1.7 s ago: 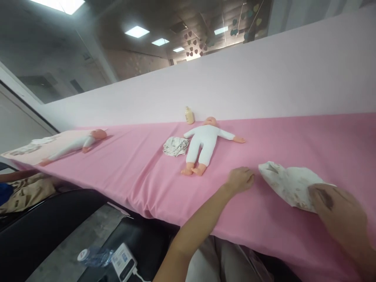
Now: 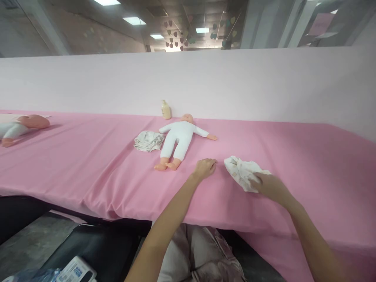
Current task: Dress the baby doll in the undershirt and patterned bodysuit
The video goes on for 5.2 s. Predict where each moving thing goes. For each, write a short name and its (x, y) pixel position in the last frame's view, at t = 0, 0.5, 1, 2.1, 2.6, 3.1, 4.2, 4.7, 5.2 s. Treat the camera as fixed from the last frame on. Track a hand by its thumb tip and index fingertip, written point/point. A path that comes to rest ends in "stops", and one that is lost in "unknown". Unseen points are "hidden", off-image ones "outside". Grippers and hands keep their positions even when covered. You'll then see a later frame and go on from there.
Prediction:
white baby undershirt: (245, 173) (214, 110) (213, 136) (212, 157) (210, 154) (209, 155) (204, 152) (229, 149) (222, 163)
left hand: (214, 164)/(217, 164) (207, 158)/(209, 155) (194, 144)/(194, 141) (196, 149)/(190, 143) (189, 146)/(191, 156) (189, 145)/(184, 157) (162, 118)/(165, 117) (163, 101)/(159, 106) (186, 138)/(181, 138)
right hand: (253, 178)/(255, 182) (232, 105)/(226, 105) (223, 117)/(220, 117) (195, 140)/(205, 142) (203, 128)/(208, 134) (212, 134)/(205, 135) (238, 127)/(226, 123) (284, 115)/(287, 111) (248, 135)/(245, 139)

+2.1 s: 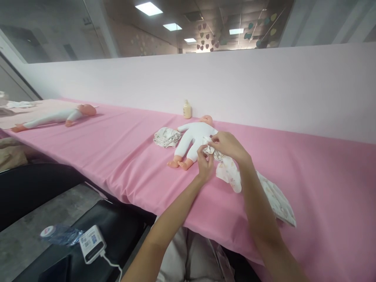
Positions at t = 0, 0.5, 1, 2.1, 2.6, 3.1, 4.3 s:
white baby undershirt: (226, 164) (225, 161) (222, 161) (219, 159) (249, 160) (237, 169) (237, 158)
left hand: (210, 152)/(205, 146) (204, 149)/(204, 159) (204, 147)/(197, 159) (180, 117)/(183, 116) (182, 99)/(178, 104) (202, 140)/(197, 139) (208, 152)/(209, 150)
right hand: (211, 143)/(221, 147) (222, 131)/(226, 138) (230, 140)/(223, 140) (265, 136)/(250, 130) (336, 128)/(341, 124) (275, 147)/(270, 150) unknown

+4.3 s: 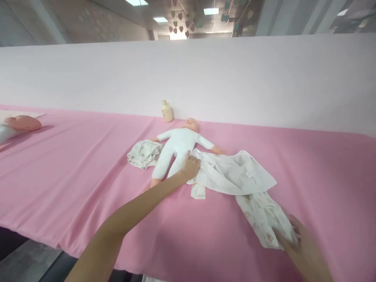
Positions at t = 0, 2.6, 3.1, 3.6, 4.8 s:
baby doll with white cloth body: (182, 143) (172, 141) (228, 169) (228, 179) (233, 178)
white baby undershirt: (232, 174) (192, 183) (192, 183) (192, 183) (198, 179)
left hand: (199, 167)/(199, 163) (175, 143)/(168, 128) (222, 186)/(210, 163) (223, 195)/(216, 178) (195, 163)/(193, 168)

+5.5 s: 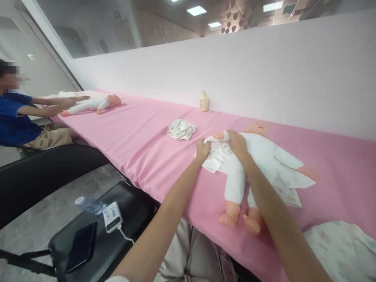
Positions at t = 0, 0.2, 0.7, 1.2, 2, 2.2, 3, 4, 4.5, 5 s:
baby doll with white cloth body: (257, 157) (256, 157) (255, 157) (256, 157) (253, 156) (251, 155) (237, 161) (238, 162) (237, 161) (234, 158)
white baby undershirt: (216, 157) (216, 159) (218, 161) (220, 153) (227, 156) (225, 155) (214, 143) (221, 147) (244, 154) (272, 162)
left hand: (209, 143)/(209, 145) (208, 143)/(207, 142) (216, 146)/(218, 146) (224, 148)/(227, 144) (225, 150)/(225, 146) (225, 149)/(225, 147) (243, 130)/(242, 133) (253, 162)/(255, 155) (245, 158)/(248, 150) (253, 155)/(247, 147)
right hand: (232, 139)/(227, 131) (227, 142)/(224, 139) (226, 143)/(225, 142) (228, 144)/(226, 141) (269, 152)/(269, 159) (266, 154)/(263, 157) (247, 156)/(248, 157) (258, 162)/(250, 162) unknown

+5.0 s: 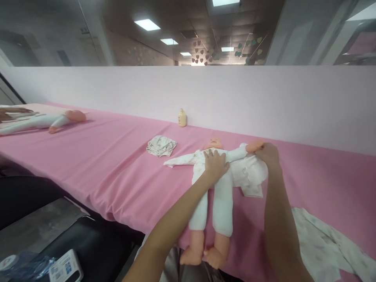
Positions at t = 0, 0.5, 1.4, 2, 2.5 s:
white baby undershirt: (244, 168) (245, 170) (208, 163) stops
left hand: (229, 164)/(224, 158) (237, 160)/(245, 150) unknown
right hand: (253, 150)/(254, 150) (265, 147)/(260, 145) (247, 152)/(241, 153) (246, 160)/(249, 162) (240, 154)/(243, 156)

